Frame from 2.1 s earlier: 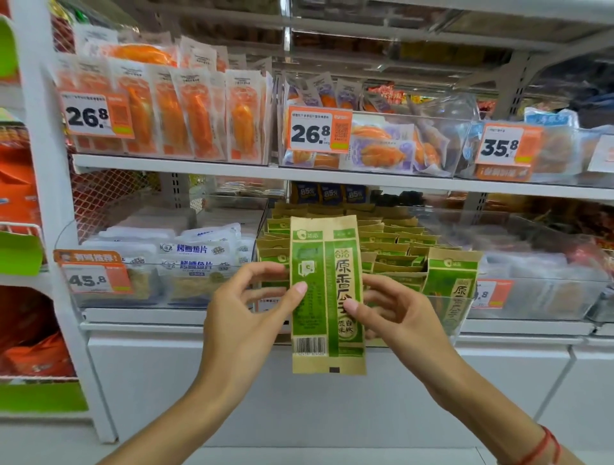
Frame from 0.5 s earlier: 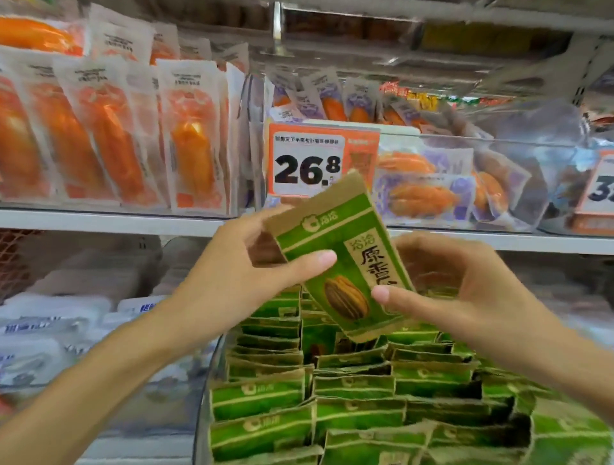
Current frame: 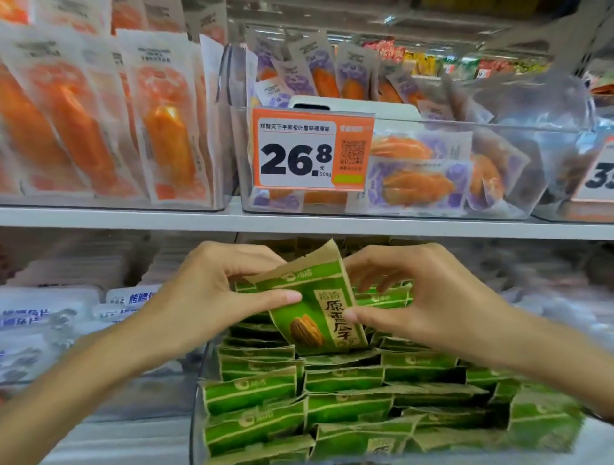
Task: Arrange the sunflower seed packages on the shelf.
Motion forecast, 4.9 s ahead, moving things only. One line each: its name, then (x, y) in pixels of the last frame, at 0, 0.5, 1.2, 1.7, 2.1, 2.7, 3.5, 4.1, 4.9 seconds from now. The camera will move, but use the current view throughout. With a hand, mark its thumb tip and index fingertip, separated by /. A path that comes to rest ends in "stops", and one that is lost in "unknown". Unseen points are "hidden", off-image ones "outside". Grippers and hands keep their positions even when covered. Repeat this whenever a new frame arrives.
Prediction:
green sunflower seed packet: (312, 307) (331, 340) (333, 340) (333, 340) (333, 340) hidden hidden hidden hidden
green sunflower seed packet: hidden hidden (329, 311) (339, 316) (342, 308) outside outside outside outside
left hand: (305, 293)/(314, 282) (328, 328)/(334, 321) (316, 318)/(319, 306) (320, 313)/(313, 303) (316, 307)/(323, 296) outside outside outside outside
right hand: (338, 316)/(324, 278) (335, 328)/(329, 321) (351, 312)/(341, 299) (358, 293)/(364, 297) (360, 305)/(354, 283) outside/(442, 444) outside outside outside

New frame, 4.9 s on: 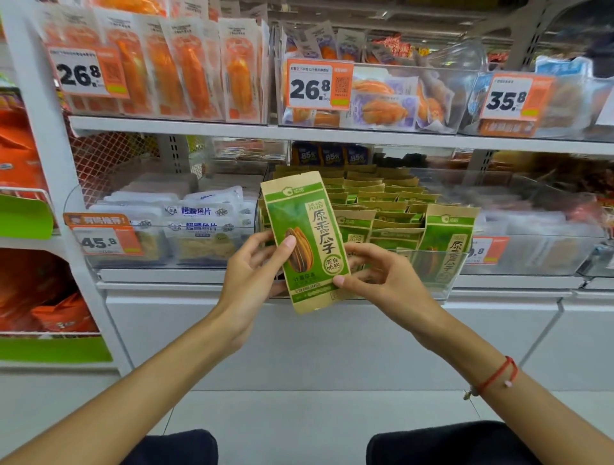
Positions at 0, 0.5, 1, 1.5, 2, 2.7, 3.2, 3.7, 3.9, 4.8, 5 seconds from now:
green sunflower seed packet: (306, 242) (321, 272) (331, 311) (339, 304) (308, 249) (311, 250) (331, 257) (326, 259) (324, 275) (321, 280) (305, 246)
left hand: (292, 241)/(289, 231) (325, 261)/(309, 245) (334, 302)/(336, 275) (340, 290)/(329, 269) (297, 246)/(294, 228) (329, 263)/(296, 225) (310, 252)/(308, 239) (309, 232)/(320, 236) (324, 246)/(324, 238) (329, 255)/(319, 241) (305, 230)/(294, 218)
right hand: (331, 278)/(335, 244) (317, 298)/(327, 251) (338, 257)/(323, 252) (351, 247)/(341, 245) (325, 281)/(324, 255) (313, 277)/(323, 237) (347, 254)/(351, 245) (311, 280)/(327, 244) (316, 290)/(319, 261) (332, 273)/(325, 240) (329, 277)/(319, 241)

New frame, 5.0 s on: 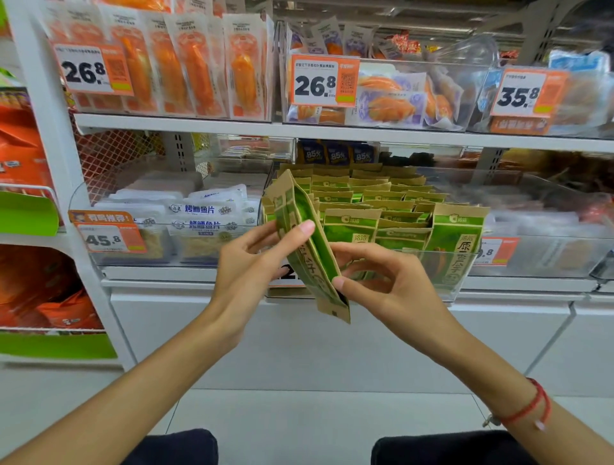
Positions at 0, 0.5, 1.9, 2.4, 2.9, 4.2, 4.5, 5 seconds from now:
green sunflower seed packet: (308, 245) (306, 243) (333, 231) (340, 128) (325, 151) (333, 204) stops
left hand: (309, 228)/(297, 216) (314, 230)/(297, 211) (322, 221)/(338, 225) (318, 141)/(323, 112) (311, 157)/(318, 138) (328, 186)/(331, 176) (325, 197)/(327, 181) (324, 196)/(322, 178)
right hand: (332, 277)/(323, 241) (335, 273)/(324, 246) (346, 259)/(341, 222) (370, 157)/(380, 114) (343, 167)/(342, 152) (335, 185)/(331, 187) (333, 190)/(334, 190) (335, 185)/(334, 189)

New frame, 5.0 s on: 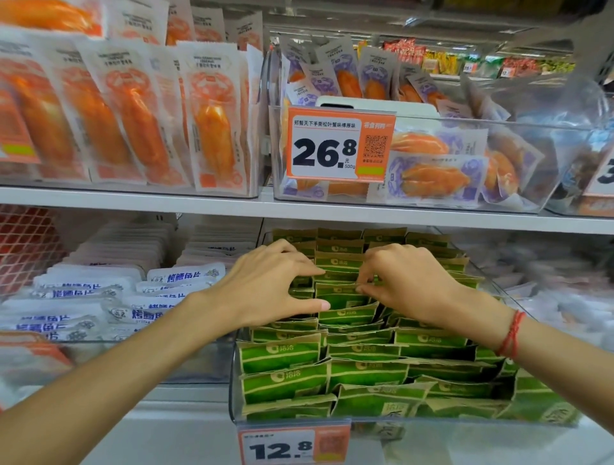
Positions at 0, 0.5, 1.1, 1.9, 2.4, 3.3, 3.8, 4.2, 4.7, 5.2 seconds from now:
green sunflower seed packet: (342, 298) (345, 290) (362, 275) (383, 407) outside outside outside outside outside outside
left hand: (334, 302)/(330, 262) (332, 300)/(326, 264) (330, 301)/(320, 263) (352, 415)/(343, 360) outside outside outside outside/(300, 435) outside/(322, 455) outside/(318, 427)
right hand: (350, 279)/(347, 279) (351, 285)/(353, 264) (375, 274)/(378, 271) (420, 395)/(402, 327) outside outside (414, 458)/(406, 460) outside outside outside

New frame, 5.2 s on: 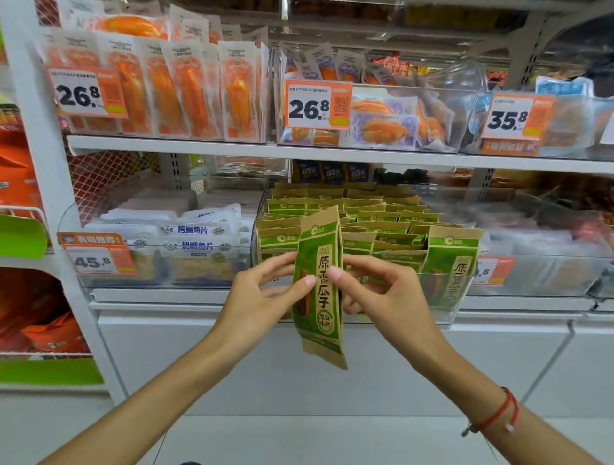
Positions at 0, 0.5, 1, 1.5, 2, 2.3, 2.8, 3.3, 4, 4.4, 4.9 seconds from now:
green sunflower seed packet: (320, 286) (328, 294) (317, 298) (305, 279) (302, 272) (313, 259) (313, 264) (330, 273) (329, 289) (328, 289) (320, 276)
left hand: (313, 276)/(304, 243) (325, 292)/(318, 257) (331, 293)/(318, 256) (308, 275)/(304, 247) (319, 271)/(289, 239) (290, 251)/(278, 227) (296, 259)/(300, 246) (341, 289)/(335, 249) (330, 297)/(332, 283) (326, 303)/(335, 289) (327, 293)/(317, 268)
right hand: (333, 275)/(327, 254) (344, 261)/(324, 263) (331, 273)/(312, 279) (312, 299)/(302, 258) (314, 298)/(304, 256) (334, 276)/(325, 252) (339, 273)/(332, 250) (328, 264)/(333, 244) (331, 273)/(324, 256) (332, 259)/(317, 247) (339, 263)/(331, 248)

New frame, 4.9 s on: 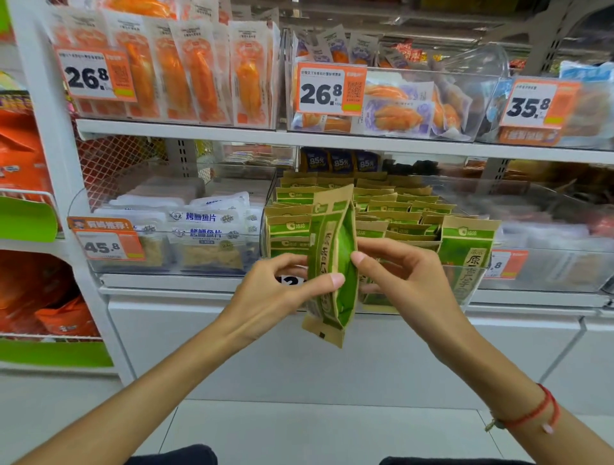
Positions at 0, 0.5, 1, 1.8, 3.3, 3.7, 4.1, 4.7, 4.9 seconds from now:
green sunflower seed packet: (331, 265) (335, 263) (341, 255) (329, 214) (341, 159) (336, 186) (335, 205) (333, 217) (334, 217)
left hand: (339, 282)/(328, 257) (339, 272)/(334, 262) (342, 267)/(318, 237) (317, 230)/(326, 219) (328, 156)/(340, 154) (323, 184)/(330, 176) (334, 198)/(332, 197) (329, 202)/(331, 201) (330, 202)/(330, 202)
right hand: (351, 252)/(344, 235) (352, 258)/(348, 245) (361, 250)/(354, 241) (358, 245)/(353, 208) (349, 163)/(350, 159) (342, 187)/(340, 180) (344, 196)/(339, 193) (342, 202)/(341, 205) (343, 207)/(342, 206)

